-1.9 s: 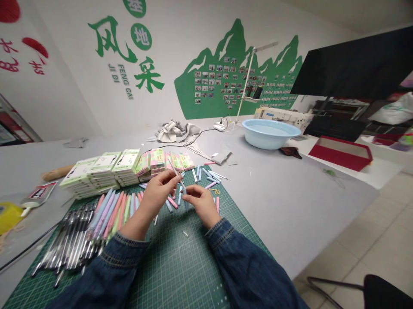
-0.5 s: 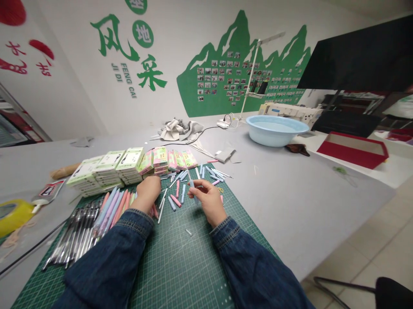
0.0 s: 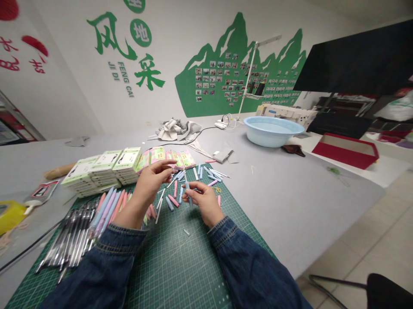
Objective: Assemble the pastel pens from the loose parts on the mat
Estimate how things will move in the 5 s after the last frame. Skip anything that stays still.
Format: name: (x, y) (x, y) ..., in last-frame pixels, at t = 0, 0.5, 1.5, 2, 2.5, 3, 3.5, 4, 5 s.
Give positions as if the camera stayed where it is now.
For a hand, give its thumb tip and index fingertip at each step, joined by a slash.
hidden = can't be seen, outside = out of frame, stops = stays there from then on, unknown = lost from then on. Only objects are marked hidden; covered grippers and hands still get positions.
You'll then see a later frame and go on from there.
light blue pen barrel: (188, 191) (187, 192) (189, 189) (188, 189) (184, 193) (184, 193) (185, 192) (186, 199) (190, 192)
light blue pen cap: (170, 203) (170, 203) (171, 205) (169, 195) (157, 167) (169, 165) (180, 175) (176, 179) (155, 162)
left hand: (174, 170)/(176, 163) (181, 165)/(182, 161) (172, 198)/(168, 202) (171, 197)/(167, 204) (158, 167)/(158, 165) (173, 166)/(173, 163) (182, 178)/(183, 175) (178, 181)/(181, 178) (156, 160)/(158, 158)
right hand: (186, 190)/(184, 186) (185, 192)/(183, 188) (186, 190)/(186, 185) (187, 190)/(185, 185) (182, 194)/(180, 190) (182, 195)/(181, 191) (184, 192)/(181, 190) (184, 189)/(180, 195) (188, 191)/(188, 185)

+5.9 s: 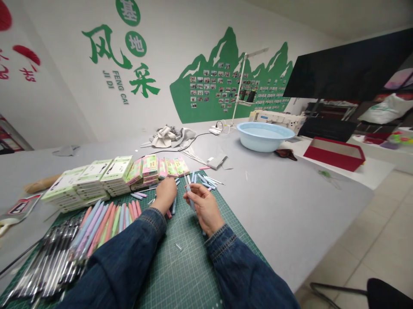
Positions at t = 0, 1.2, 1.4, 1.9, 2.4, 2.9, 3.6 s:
light blue pen barrel: (190, 196) (188, 202) (186, 205) (185, 205) (185, 207) stops
light blue pen cap: hidden (180, 183) (178, 184) (176, 181) (156, 176) (163, 205) (162, 214)
white pen refill: (186, 181) hidden hidden hidden (178, 188) (181, 184) (175, 184)
left hand: (177, 185)/(177, 185) (183, 187)/(183, 182) (181, 188)/(183, 183) (182, 182)/(182, 182) (164, 178)/(163, 180) (167, 197)/(165, 200) (171, 171)/(172, 169)
right hand: (188, 194)/(189, 187) (185, 194)/(186, 192) (184, 195)/(182, 193) (183, 196)/(182, 195) (183, 197)/(181, 191) (185, 195)/(184, 190) (181, 198)/(178, 191)

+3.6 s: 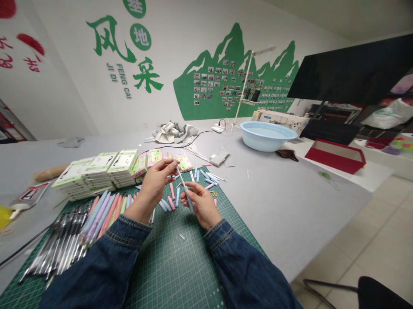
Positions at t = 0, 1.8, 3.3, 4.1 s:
light blue pen barrel: (189, 201) (190, 196) (192, 194) (193, 193)
white pen refill: (181, 177) (186, 186) (189, 177) (189, 176)
left hand: (178, 164)/(178, 163) (161, 178)/(158, 183) (160, 188)/(159, 189) (168, 180)/(168, 181)

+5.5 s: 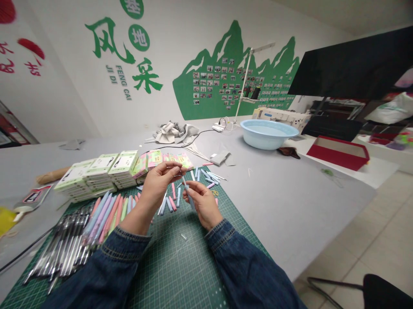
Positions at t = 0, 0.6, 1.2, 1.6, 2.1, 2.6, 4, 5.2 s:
light blue pen cap: (163, 206) (163, 206) (163, 206) (163, 206) (163, 206) (163, 206) (163, 166) (180, 178)
left hand: (181, 168)/(181, 166) (183, 175)/(185, 171) (162, 194)/(161, 195) (160, 194)/(158, 195) (160, 198)/(158, 199) (162, 201)/(162, 199) (164, 164)/(163, 162) (184, 180)/(184, 178)

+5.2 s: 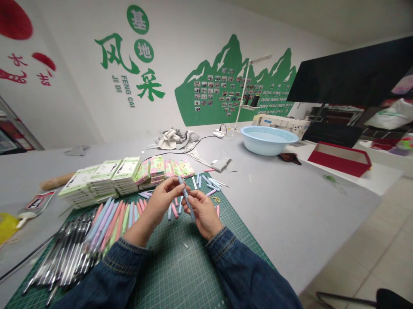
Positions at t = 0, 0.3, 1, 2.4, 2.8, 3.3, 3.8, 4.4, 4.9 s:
light blue pen barrel: (190, 206) (189, 206) (190, 206) (188, 206) (188, 206) (187, 206) (186, 217) stops
light blue pen cap: (182, 185) (181, 185) (161, 189) hidden hidden hidden hidden hidden hidden
light blue pen cap: (170, 213) (170, 213) (170, 213) (168, 177) (170, 178) (179, 189) (177, 194) (177, 194) (172, 188)
left hand: (186, 186)/(186, 185) (186, 186)/(186, 188) (165, 192)/(162, 193) (168, 178)/(167, 178) (172, 178)/(171, 179) (180, 191)/(181, 190) (179, 195)/(182, 192) (181, 196)/(186, 196) (174, 189)/(177, 188)
right hand: (188, 196)/(187, 195) (188, 198)/(188, 196) (188, 198)/(186, 193) (185, 201)/(183, 196) (185, 201)/(183, 196) (185, 199)/(185, 198) (181, 204)/(180, 205) (182, 202)/(177, 207) (179, 207)/(175, 202)

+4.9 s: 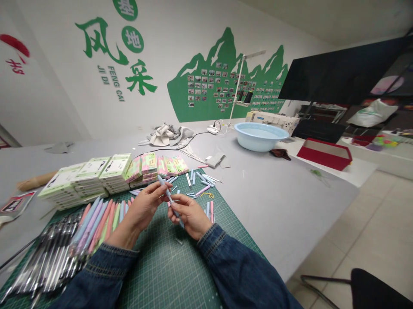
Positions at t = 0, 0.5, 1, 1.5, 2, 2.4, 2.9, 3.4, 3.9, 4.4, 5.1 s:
light blue pen barrel: (177, 213) (180, 213) (180, 214) (179, 218) (184, 208) (185, 206) (186, 203) (180, 202) (180, 200) (179, 206) (177, 215)
light blue pen cap: (164, 185) (160, 201) (158, 212) (158, 212) hidden hidden hidden hidden hidden hidden hidden
white pen refill: hidden (173, 195) (172, 195) (166, 193) (161, 229) (158, 232) stops
left hand: (166, 186)/(170, 185) (165, 205)/(160, 206) (171, 186)/(173, 185) (160, 179)/(161, 179) (168, 207)/(166, 212) (173, 208)/(175, 199) (180, 216)/(185, 211) (174, 203)/(176, 203) (173, 206)/(172, 203) (180, 215)/(178, 214) (183, 184)/(183, 186)
right hand: (171, 204)/(168, 200) (175, 201)/(171, 199) (174, 202)/(171, 198) (174, 201)/(169, 201) (186, 193)/(188, 192) (191, 192)/(194, 191) (189, 193)/(192, 192) (184, 200)/(185, 197) (186, 199)/(185, 194) (181, 203)/(175, 194) (194, 196)/(195, 191)

